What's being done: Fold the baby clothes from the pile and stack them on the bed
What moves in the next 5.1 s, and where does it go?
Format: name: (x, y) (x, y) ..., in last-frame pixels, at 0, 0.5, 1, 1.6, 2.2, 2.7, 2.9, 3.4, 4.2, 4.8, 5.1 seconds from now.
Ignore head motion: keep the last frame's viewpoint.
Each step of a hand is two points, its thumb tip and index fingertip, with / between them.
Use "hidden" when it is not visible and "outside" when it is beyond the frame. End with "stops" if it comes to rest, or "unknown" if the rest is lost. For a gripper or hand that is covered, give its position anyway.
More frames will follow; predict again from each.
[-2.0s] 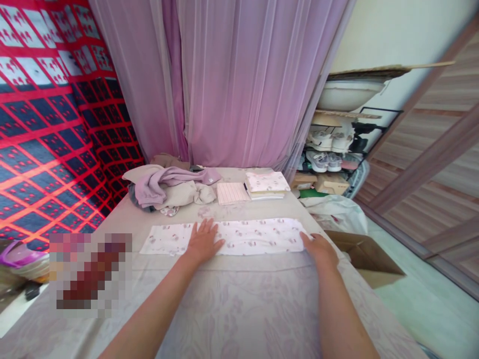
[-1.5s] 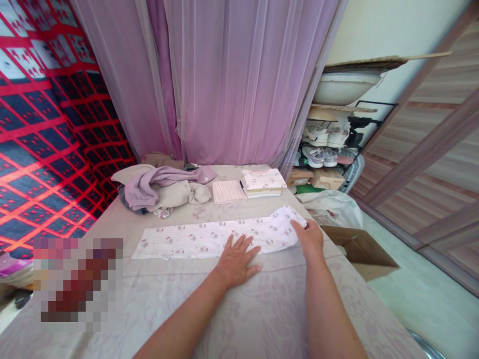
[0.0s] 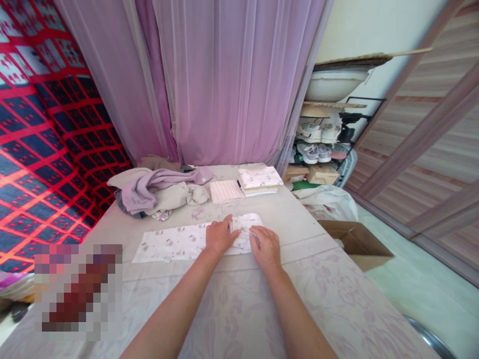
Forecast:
left hand: (237, 229)/(230, 216) (237, 229)/(238, 216) (248, 236)/(246, 220) (247, 240)/(244, 222) (246, 239)/(243, 222) (250, 242)/(249, 242) (249, 237)/(247, 240) (252, 241)/(251, 239) (255, 237)/(253, 237) stops
right hand: (252, 234)/(247, 230) (272, 231)/(267, 227) (256, 224)/(251, 212) (248, 224)/(248, 214) (272, 242)/(266, 233) (270, 240)/(265, 240) (271, 239)/(266, 240) (270, 243)/(268, 242) (272, 242)/(269, 243) (269, 246)/(263, 243) (265, 243)/(262, 245)

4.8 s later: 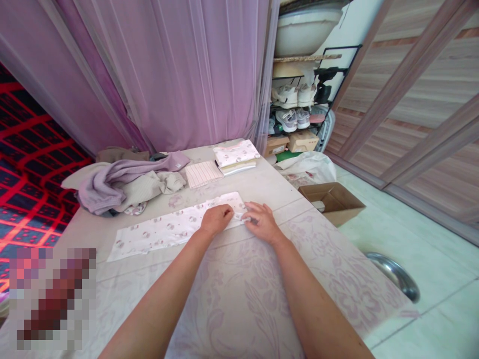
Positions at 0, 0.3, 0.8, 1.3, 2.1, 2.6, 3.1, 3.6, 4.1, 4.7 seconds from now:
left hand: (231, 213)/(232, 216) (230, 215)/(232, 218) (225, 218)/(232, 218) (229, 220)/(233, 216) (215, 229)/(218, 225) (235, 240)/(240, 221) (236, 239)/(241, 221) (222, 212)/(219, 200) (222, 217)/(218, 202) (155, 224)/(158, 215)
right hand: (247, 222)/(242, 220) (243, 220)/(240, 222) (246, 218)/(245, 221) (245, 218)/(243, 217) (247, 221)/(242, 222) (255, 213)/(251, 213) (254, 215)/(247, 212) (231, 203)/(227, 194) (224, 207)/(224, 197) (217, 215)/(216, 204)

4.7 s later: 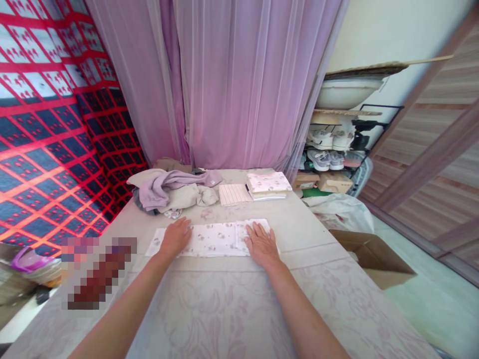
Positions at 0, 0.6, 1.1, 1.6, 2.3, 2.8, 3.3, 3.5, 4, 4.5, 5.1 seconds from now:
white patterned baby pants: (225, 238) (220, 239) (222, 239) (233, 238) (234, 238) (239, 236) stops
left hand: (189, 229)/(191, 222) (161, 241)/(153, 241) (164, 231)/(161, 221) (211, 230)/(214, 217) (212, 231)/(213, 226) (194, 256)/(191, 252) (191, 255)/(195, 252) (190, 256)/(193, 255) (192, 252)/(193, 247) (190, 251)/(191, 248) (190, 254)/(197, 250)
right hand: (247, 236)/(245, 225) (240, 242)/(240, 231) (253, 238)/(251, 227) (254, 237)/(253, 226) (254, 237)/(253, 227) (220, 244)/(213, 240) (196, 225)/(197, 226) (197, 224)/(196, 227) (201, 229)/(200, 221) (199, 234)/(199, 233) (195, 236)/(190, 234)

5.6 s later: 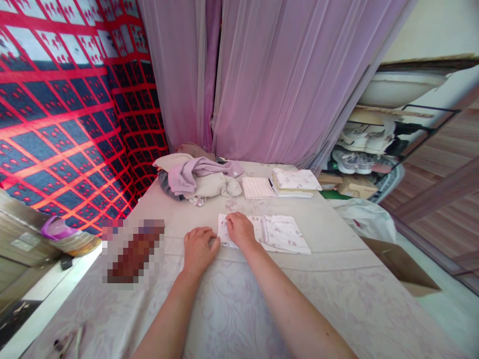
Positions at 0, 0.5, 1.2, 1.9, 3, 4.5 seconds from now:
white patterned baby pants: (263, 232) (266, 231) (280, 227) (278, 227) (259, 231) (260, 230)
left hand: (218, 238)/(218, 238) (228, 241)/(230, 238) (225, 239)/(227, 239) (226, 239)/(226, 237) (226, 242)/(228, 237) (223, 239)/(224, 239)
right hand: (229, 222)/(225, 220) (224, 228)/(227, 223) (299, 223)/(292, 223) (290, 215)/(293, 205) (299, 242)/(296, 235) (301, 242)/(295, 238)

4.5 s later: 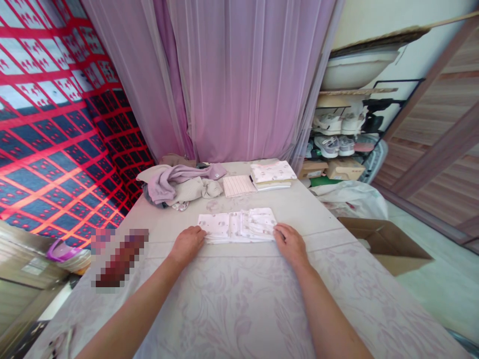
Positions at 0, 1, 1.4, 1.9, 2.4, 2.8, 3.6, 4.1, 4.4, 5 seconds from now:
left hand: (202, 239)/(204, 239) (201, 220)/(202, 218) (201, 219)/(201, 218) (202, 239)/(201, 237) (197, 242)/(199, 242) (195, 241)/(196, 244) (199, 244)/(203, 241) (196, 241)/(200, 240) (195, 241)/(199, 241) (198, 238)/(196, 240)
right hand: (276, 232)/(272, 229) (277, 231)/(273, 230) (277, 231)/(273, 230) (278, 231)/(273, 226) (224, 227)/(226, 223) (223, 227)/(221, 221) (201, 229)/(198, 220) (203, 228)/(203, 216) (209, 231)/(212, 219) (209, 234)/(209, 226)

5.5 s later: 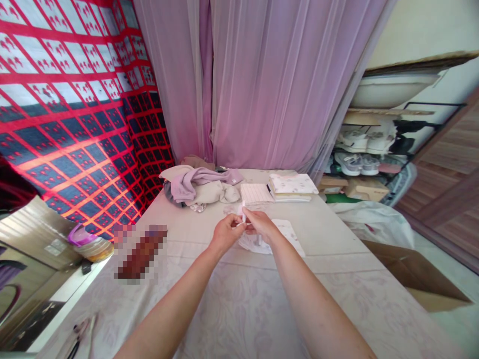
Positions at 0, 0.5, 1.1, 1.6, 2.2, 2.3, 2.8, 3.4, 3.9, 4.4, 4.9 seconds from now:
white patterned baby pants: (269, 235) (283, 229) (284, 235) (287, 234) (287, 234) (287, 234) (289, 234) (293, 236) (290, 229) (282, 243) (280, 244)
left hand: (245, 225)/(243, 226) (259, 235)/(262, 227) (276, 253)/(271, 238) (281, 240)/(272, 221) (263, 224)/(260, 218) (255, 222)/(253, 220) (265, 242)/(259, 232) (268, 258)/(265, 230) (266, 257)/(265, 230) (254, 223)/(249, 221) (250, 247)/(243, 235)
right hand: (242, 209)/(238, 219) (289, 222)/(285, 222) (294, 232)/(294, 224) (298, 233)/(297, 223) (283, 231)/(280, 222) (293, 229)/(289, 221) (294, 238)/(296, 242) (299, 236)/(302, 226) (294, 235)/(285, 227) (291, 227)/(284, 224) (270, 224)/(264, 219)

